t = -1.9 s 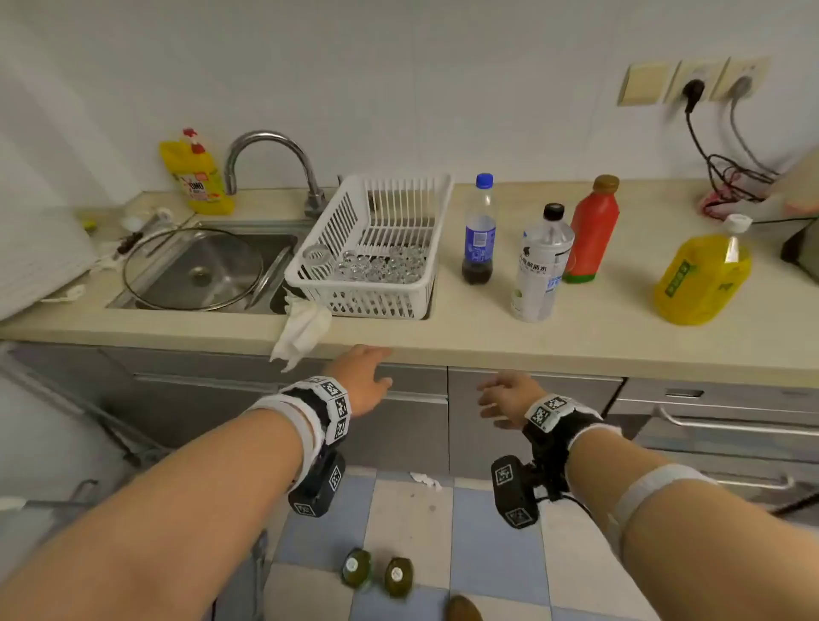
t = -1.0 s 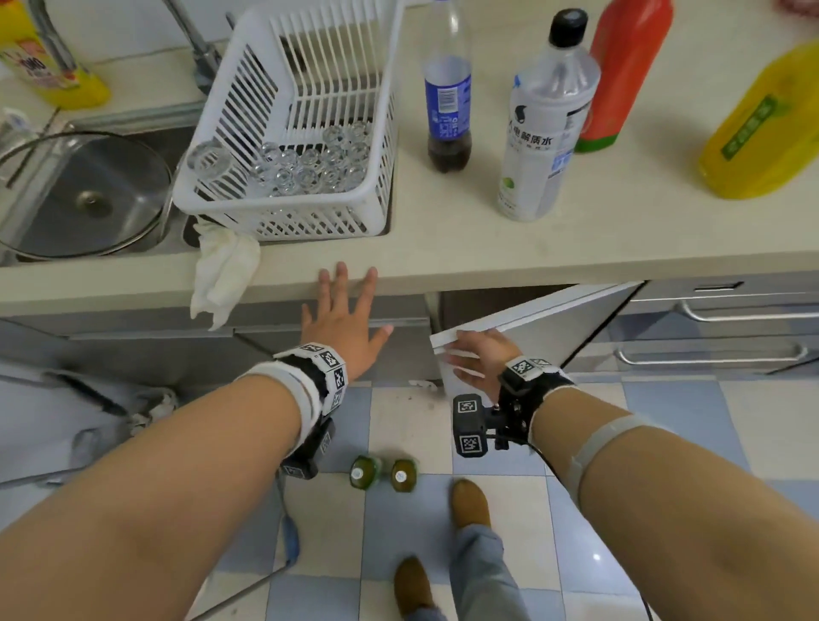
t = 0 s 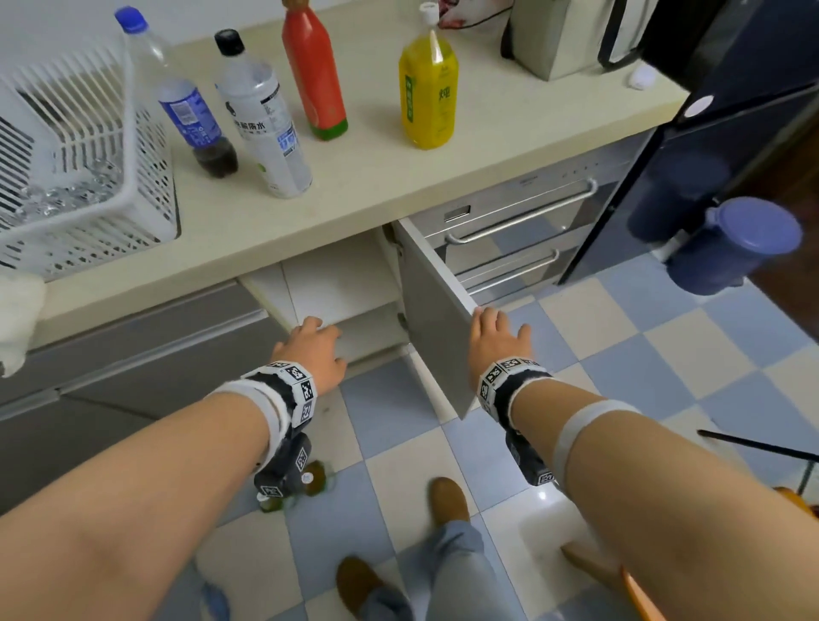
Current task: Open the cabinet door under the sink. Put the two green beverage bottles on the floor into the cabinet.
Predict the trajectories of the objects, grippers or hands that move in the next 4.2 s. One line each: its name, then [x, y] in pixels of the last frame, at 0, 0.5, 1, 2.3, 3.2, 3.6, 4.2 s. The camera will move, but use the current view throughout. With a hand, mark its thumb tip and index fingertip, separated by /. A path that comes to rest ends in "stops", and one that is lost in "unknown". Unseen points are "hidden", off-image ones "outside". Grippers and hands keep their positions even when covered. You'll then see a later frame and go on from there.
gray cabinet door: [436, 314] [440, 307] [439, 308] [435, 346] stops
green tea bottle with white cap: [270, 501] [270, 501] [270, 501] [270, 501] [288, 383] [320, 285] [334, 253]
green tea bottle with white cap: [314, 478] [314, 478] [314, 478] [314, 478] [336, 369] [359, 275] [365, 242]
left hand: [340, 359]/[338, 332] [300, 377]/[293, 353] [359, 344]/[358, 323] [281, 513]/[241, 504] [308, 396]/[283, 383] [338, 294]/[312, 284] [337, 262]/[320, 252]
right hand: [479, 366]/[483, 309] [475, 344]/[496, 294] [490, 337]/[505, 287] [317, 505]/[311, 457] [328, 393]/[339, 347] [353, 300]/[359, 263] [373, 259]/[376, 244]

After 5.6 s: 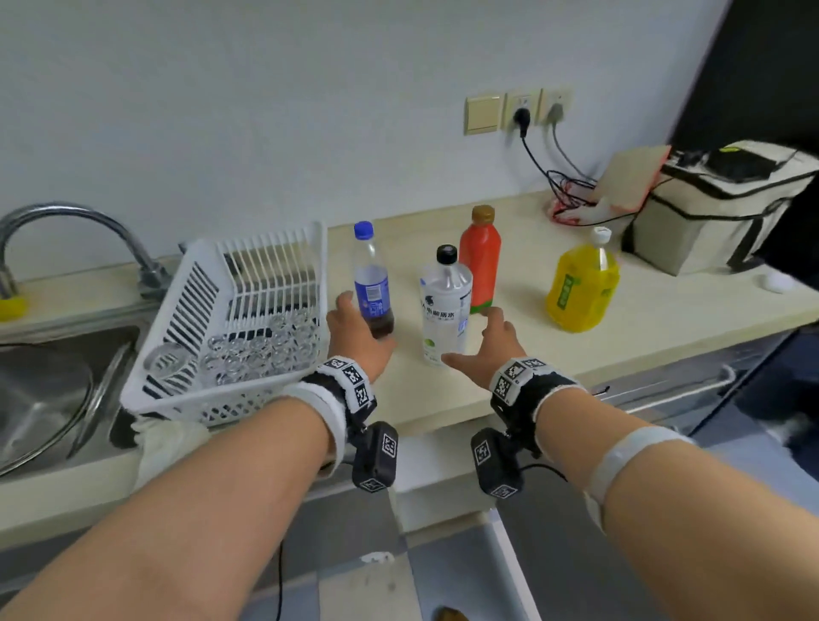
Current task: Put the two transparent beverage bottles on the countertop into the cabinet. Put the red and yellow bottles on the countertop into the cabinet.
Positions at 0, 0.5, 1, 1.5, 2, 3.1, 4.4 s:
clear cola bottle with blue cap: [372, 284] [381, 273] [424, 358] [459, 502] [444, 436] stops
clear water bottle with black cap: [445, 307] [444, 292] [498, 378] [505, 488] [477, 435] [476, 428] [476, 428]
red bottle with brown cap: [480, 260] [480, 260] [480, 260] [480, 260] [480, 260] [480, 260] [476, 280]
left hand: [392, 339]/[353, 297] [400, 284]/[371, 273] [448, 377]/[425, 348] [471, 528]/[460, 491] [454, 450]/[438, 432] [452, 482]/[461, 470] [502, 279]/[470, 252]
right hand: [443, 357]/[481, 312] [426, 316]/[456, 280] [465, 395]/[512, 363] [474, 507]/[514, 479] [456, 451]/[485, 434] [505, 467]/[517, 474] [557, 307]/[596, 294]

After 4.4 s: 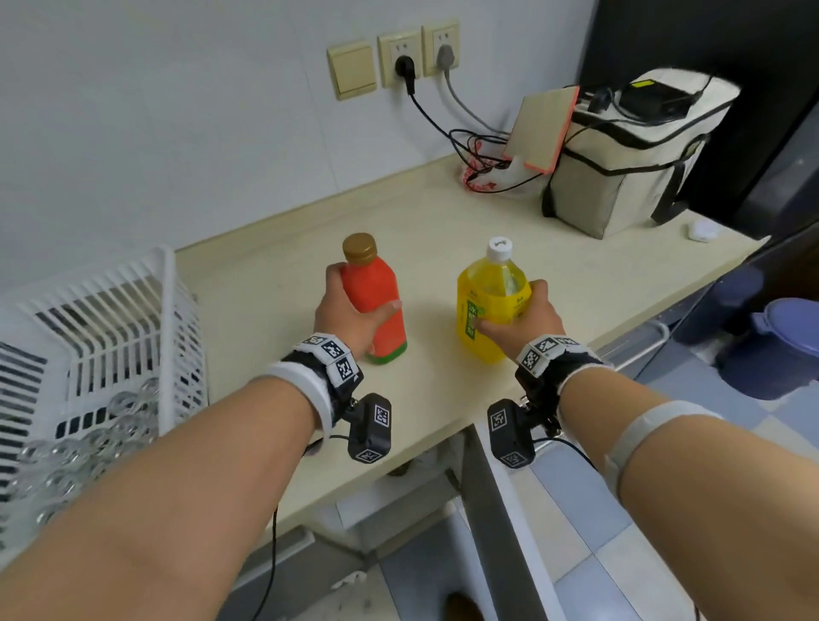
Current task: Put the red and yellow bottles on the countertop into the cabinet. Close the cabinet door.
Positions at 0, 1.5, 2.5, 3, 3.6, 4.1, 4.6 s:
gray cabinet door: [505, 538] [505, 538] [505, 538] [505, 538] [505, 538] [473, 475] [435, 477]
red bottle with brown cap: [372, 300] [352, 470] [321, 487] [321, 487] [321, 487] [321, 487] hidden
yellow drink bottle with white cap: [493, 302] [441, 523] [396, 512] [353, 484] [341, 505] stops
left hand: [399, 301]/[355, 269] [374, 474]/[335, 461] [365, 561]/[363, 547] [339, 579]/[343, 576] outside outside outside
right hand: [473, 322]/[517, 294] [432, 542]/[459, 509] [387, 534]/[414, 496] [337, 508]/[370, 469] [370, 591]/[377, 576] [489, 604]/[525, 540] [354, 564]/[368, 576]

